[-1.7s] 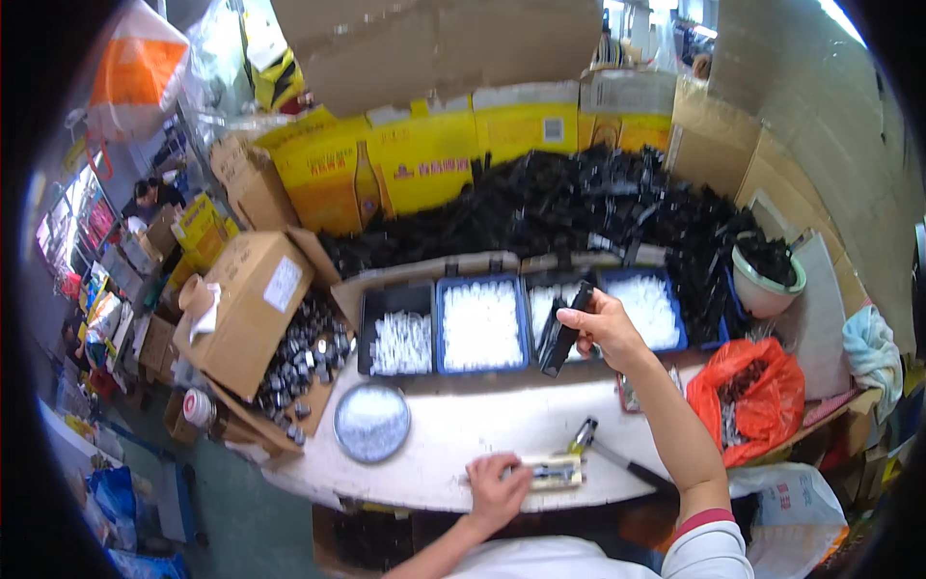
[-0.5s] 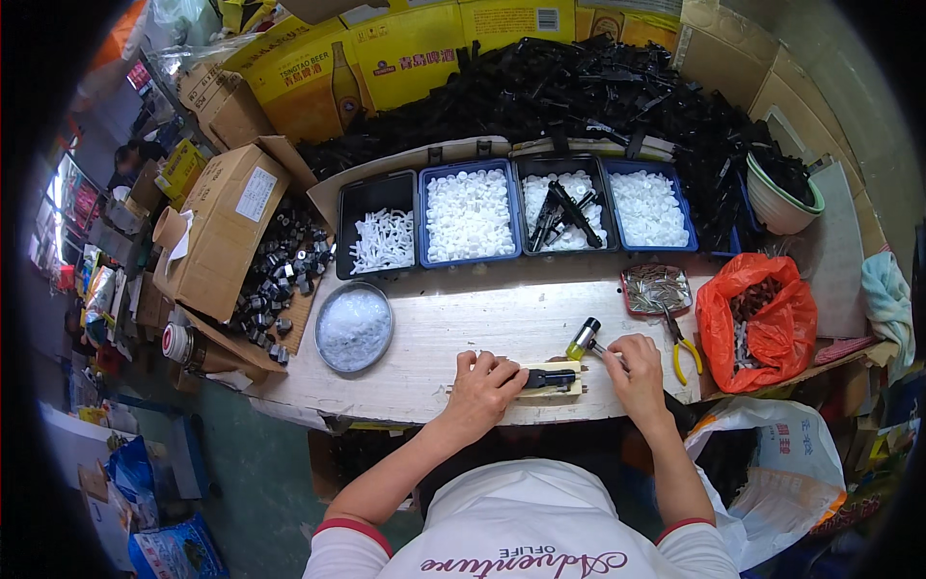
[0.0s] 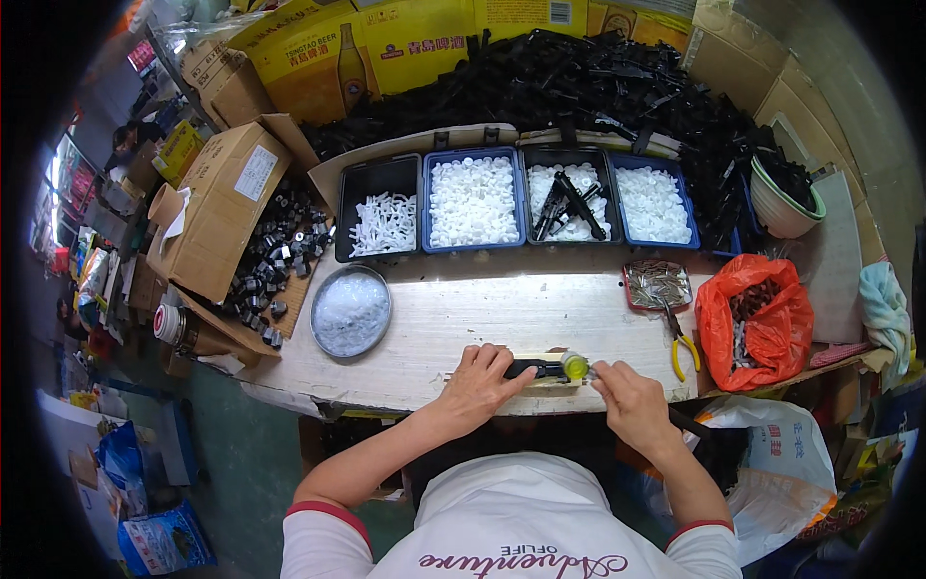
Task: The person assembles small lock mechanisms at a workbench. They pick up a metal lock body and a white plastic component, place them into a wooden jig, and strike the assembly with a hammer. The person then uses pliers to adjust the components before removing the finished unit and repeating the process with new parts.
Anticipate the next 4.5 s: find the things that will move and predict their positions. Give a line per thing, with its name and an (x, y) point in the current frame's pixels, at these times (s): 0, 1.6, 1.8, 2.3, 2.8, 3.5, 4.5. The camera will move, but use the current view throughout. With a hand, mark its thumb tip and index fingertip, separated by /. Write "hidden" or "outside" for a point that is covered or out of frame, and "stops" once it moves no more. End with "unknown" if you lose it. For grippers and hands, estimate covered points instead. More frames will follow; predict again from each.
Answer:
black plastic lock casing: (535, 369) (506, 378) (506, 378) (506, 346) (478, 398) (457, 398) (418, 461)
hammer with yellow tip and black handle: (615, 386) (569, 371) (627, 371) stops
yellow-handled pliers: (680, 342) (680, 342) (680, 342) (675, 339) (589, 368) (525, 395) (505, 424)
left hand: (502, 387)/(531, 368) (480, 395)/(458, 346) (498, 391)/(490, 341) (496, 351)/(494, 313) (494, 370)/(501, 354) (490, 387)/(495, 369) (449, 419)/(470, 426)
right hand: (599, 385)/(600, 368) (517, 360)/(532, 360) (579, 344)/(589, 344) (670, 351)/(682, 345) (589, 389)/(601, 386) (531, 418)/(545, 411) (518, 440)/(530, 428)

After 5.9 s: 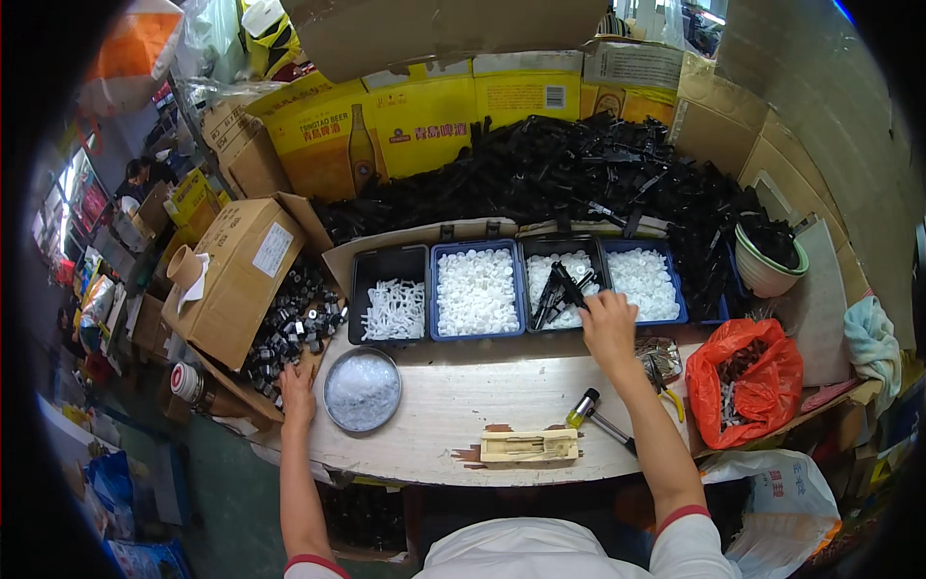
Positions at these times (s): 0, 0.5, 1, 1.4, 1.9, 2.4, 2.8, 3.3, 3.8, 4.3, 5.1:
black open lock body: (572, 288) (541, 398) (515, 443) (521, 444) (520, 444) (537, 444) stops
small metal latch block: hidden (354, 416) (480, 442) (504, 445) stops
small white plastic roller: hidden hidden hidden hidden hidden hidden hidden (492, 348) (507, 401) (522, 423) (514, 431)
left hand: (310, 377)/(308, 360) (355, 414)/(356, 401) (475, 440)/(481, 431) (505, 436)/(501, 435) (500, 438)/(499, 437) (495, 324)/(484, 319) (485, 312)/(479, 309) (494, 351)/(494, 347) (497, 404)/(502, 394) (512, 425)/(516, 414) (518, 437)/(523, 419)
right hand: (588, 315)/(591, 309) (571, 405)/(566, 402) (543, 455)/(537, 453) (542, 454)/(536, 451) (539, 453)/(536, 451) (665, 377)/(672, 368) (661, 370)/(667, 365) (645, 367)/(641, 366) (657, 369)/(648, 366) (547, 425)/(538, 420) (527, 442)/(523, 429)

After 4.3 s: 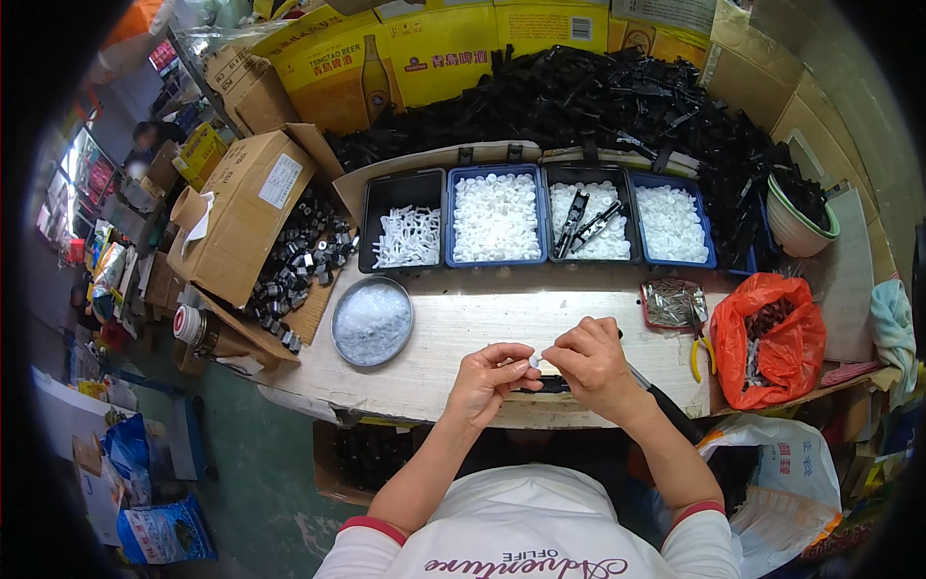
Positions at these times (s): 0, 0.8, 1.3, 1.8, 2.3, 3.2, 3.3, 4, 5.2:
small white plastic roller: (534, 360) (526, 369) (523, 375) (528, 380) (520, 382) (525, 387) (525, 387) (525, 387) hidden
small white plastic roller: hidden hidden hidden hidden hidden hidden hidden (570, 298) (539, 373)
left hand: (523, 362)/(528, 351) (529, 376)/(535, 356) (522, 382)/(530, 358) (524, 384)/(528, 364) (518, 387)/(525, 367) (578, 249)/(578, 246) (575, 249)/(577, 247) (566, 294)/(574, 288) (528, 378)/(536, 367)
right hand: (561, 363)/(552, 357) (539, 382)/(535, 366) (534, 379)/(526, 366) (537, 377)/(538, 372) (541, 382)/(536, 378) (661, 309)/(660, 304) (661, 309)/(662, 304) (632, 322)/(634, 320) (552, 382)/(553, 375)

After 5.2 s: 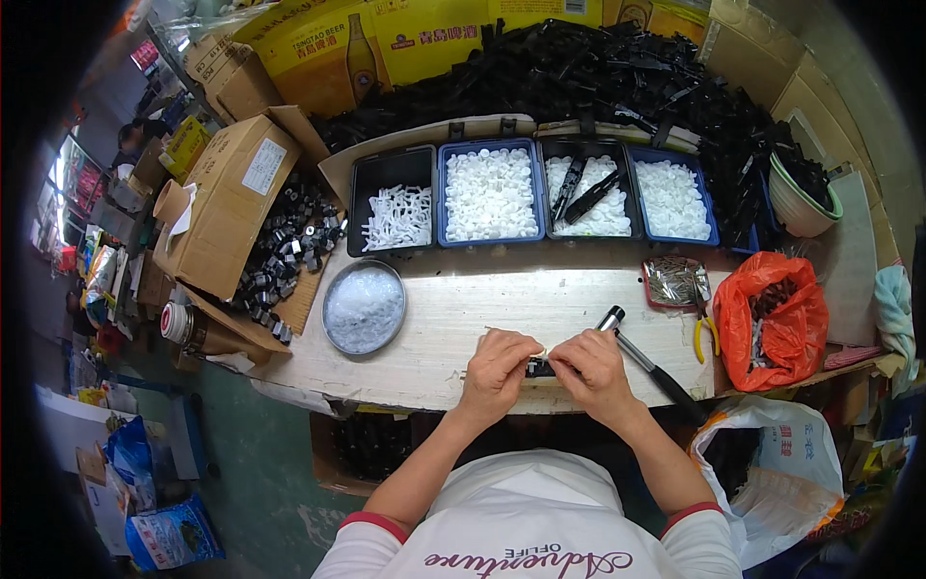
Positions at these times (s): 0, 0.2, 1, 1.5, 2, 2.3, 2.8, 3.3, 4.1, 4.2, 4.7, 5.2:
small white plastic roller: hidden hidden hidden hidden hidden (609, 330) (590, 342) (578, 355) (563, 359) (561, 357) (543, 371) hidden
left hand: (529, 361)/(537, 350) (533, 380)/(535, 356) (566, 358)/(561, 346) (652, 246)/(650, 239) (656, 240)/(652, 240) (610, 335)/(614, 323) (589, 350)/(594, 337) (570, 361)/(575, 349) (549, 366)/(554, 356) (546, 366)/(551, 358) (536, 377)/(535, 368) (541, 376)/(539, 368)
right hand: (554, 366)/(555, 358) (555, 373)/(551, 367) (626, 325)/(625, 313) (663, 292)/(659, 287) (677, 285)/(674, 280) (638, 322)/(633, 315) (622, 338)/(606, 331) (592, 350)/(590, 342) (581, 365)/(573, 349) (577, 366)/(574, 354) (556, 374)/(560, 371) (566, 360)/(568, 358)

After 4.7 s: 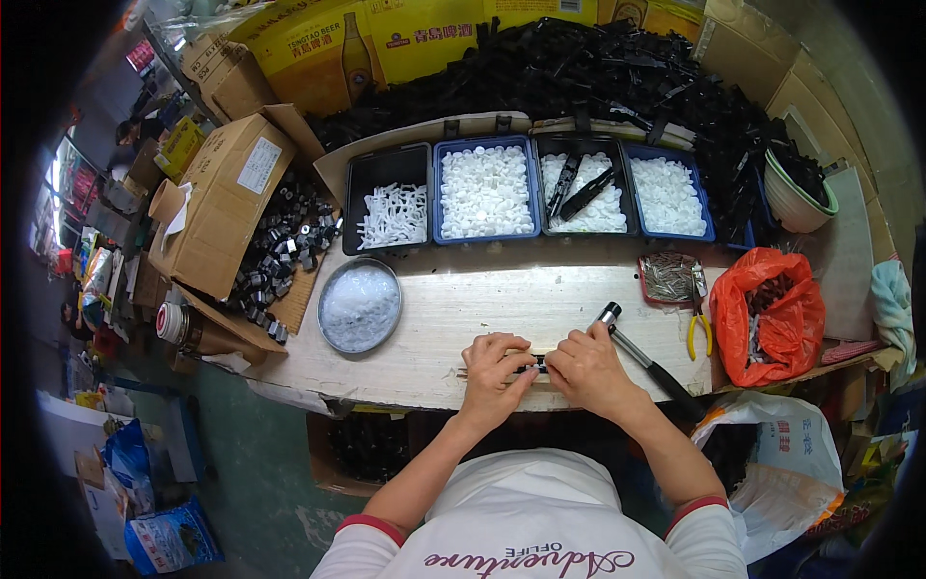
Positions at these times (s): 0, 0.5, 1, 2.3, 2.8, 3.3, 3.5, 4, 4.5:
gray toothed strip: hidden hidden hidden hidden hidden hidden (534, 345) (537, 359) (577, 368)
left hand: (532, 374)/(531, 365) (537, 372)/(535, 364) (544, 373)/(546, 362) (383, 224)/(383, 215) (379, 307)/(381, 300) (424, 326)/(422, 318) (478, 343)/(476, 334) (513, 364)/(516, 353) (537, 372)/(539, 350)
right hand: (553, 371)/(557, 368) (562, 357)/(565, 354) (759, 324)/(763, 312) (750, 306)/(754, 297) (778, 290)/(777, 274) (608, 343)/(604, 328) (549, 355)/(543, 341) (555, 361)/(543, 353) (603, 361)/(602, 364)

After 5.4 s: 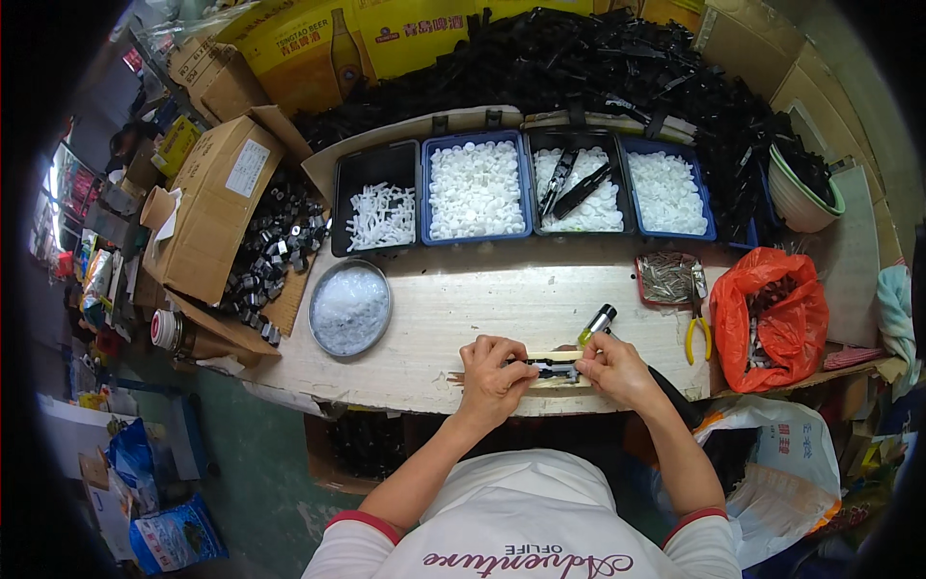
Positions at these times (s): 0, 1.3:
right hand: (577, 366)/(588, 365) (566, 45)/(563, 34)

